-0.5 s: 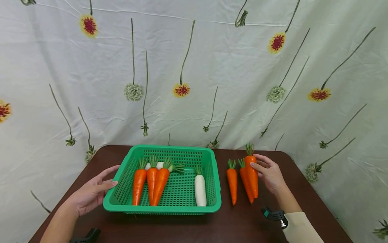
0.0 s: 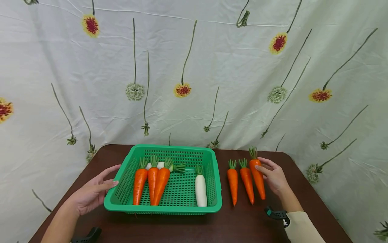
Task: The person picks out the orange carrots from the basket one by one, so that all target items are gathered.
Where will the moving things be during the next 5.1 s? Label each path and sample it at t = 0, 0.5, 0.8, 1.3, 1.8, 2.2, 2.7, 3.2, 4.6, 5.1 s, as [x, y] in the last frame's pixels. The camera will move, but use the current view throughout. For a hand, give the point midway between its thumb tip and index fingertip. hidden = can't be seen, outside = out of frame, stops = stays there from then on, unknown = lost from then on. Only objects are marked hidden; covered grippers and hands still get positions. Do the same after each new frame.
right hand: [247, 161] [248, 164] [247, 165] [247, 167] [247, 168] [248, 169] [248, 166] [242, 159] [198, 163] [185, 166]

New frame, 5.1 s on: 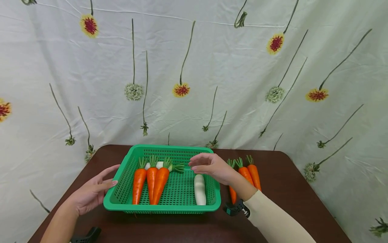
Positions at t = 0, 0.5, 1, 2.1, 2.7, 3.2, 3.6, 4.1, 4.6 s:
orange carrot: [160, 184] [160, 184] [160, 184] [160, 184] [160, 184] [161, 182] [165, 177] [175, 172] [188, 168]
right hand: [184, 165] [182, 159] [176, 156] [154, 169] [151, 174] [153, 171] [157, 164] [168, 157] [181, 152]

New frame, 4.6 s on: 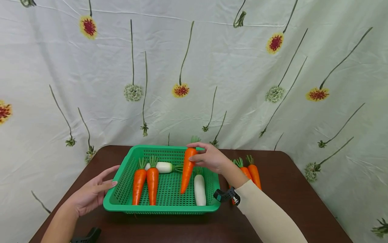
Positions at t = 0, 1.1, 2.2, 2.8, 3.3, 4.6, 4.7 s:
orange carrot: [188, 168] [224, 162] [260, 171] [266, 177] [264, 180] stops
right hand: [180, 152] [219, 147] [252, 156] [256, 164] [253, 168] [254, 166] [255, 165]

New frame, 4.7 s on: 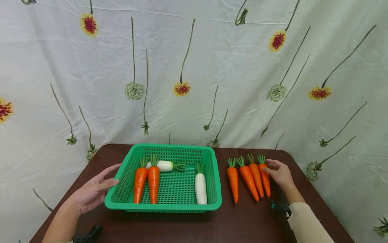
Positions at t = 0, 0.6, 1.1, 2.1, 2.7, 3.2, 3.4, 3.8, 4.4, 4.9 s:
right hand: [255, 164] [244, 157] [225, 162] [196, 170] [181, 164] [167, 166] [163, 169] [156, 167] [148, 165] [146, 168]

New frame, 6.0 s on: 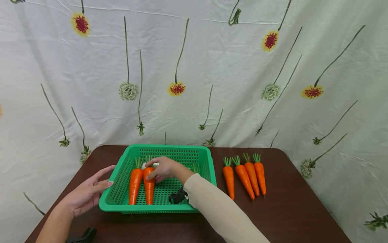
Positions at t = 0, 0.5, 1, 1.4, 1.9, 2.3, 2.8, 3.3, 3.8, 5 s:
orange carrot: [150, 184] [150, 183] [153, 180] [163, 172] [180, 168] [201, 165] [218, 166] [235, 170] [252, 175] [270, 175]
right hand: [138, 173] [139, 174] [144, 167] [153, 157] [169, 152] [191, 149] [210, 150] [226, 155] [243, 160] [260, 163]

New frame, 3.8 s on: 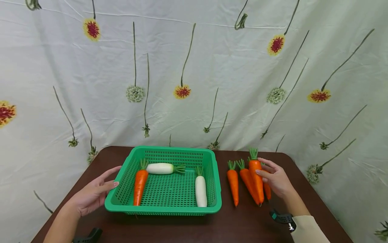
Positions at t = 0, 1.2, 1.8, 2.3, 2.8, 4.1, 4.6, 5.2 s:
orange carrot: [257, 179] [275, 180] stops
right hand: [248, 164] [265, 167] [264, 170] [265, 170] [266, 168] [237, 159] [221, 161] [200, 168]

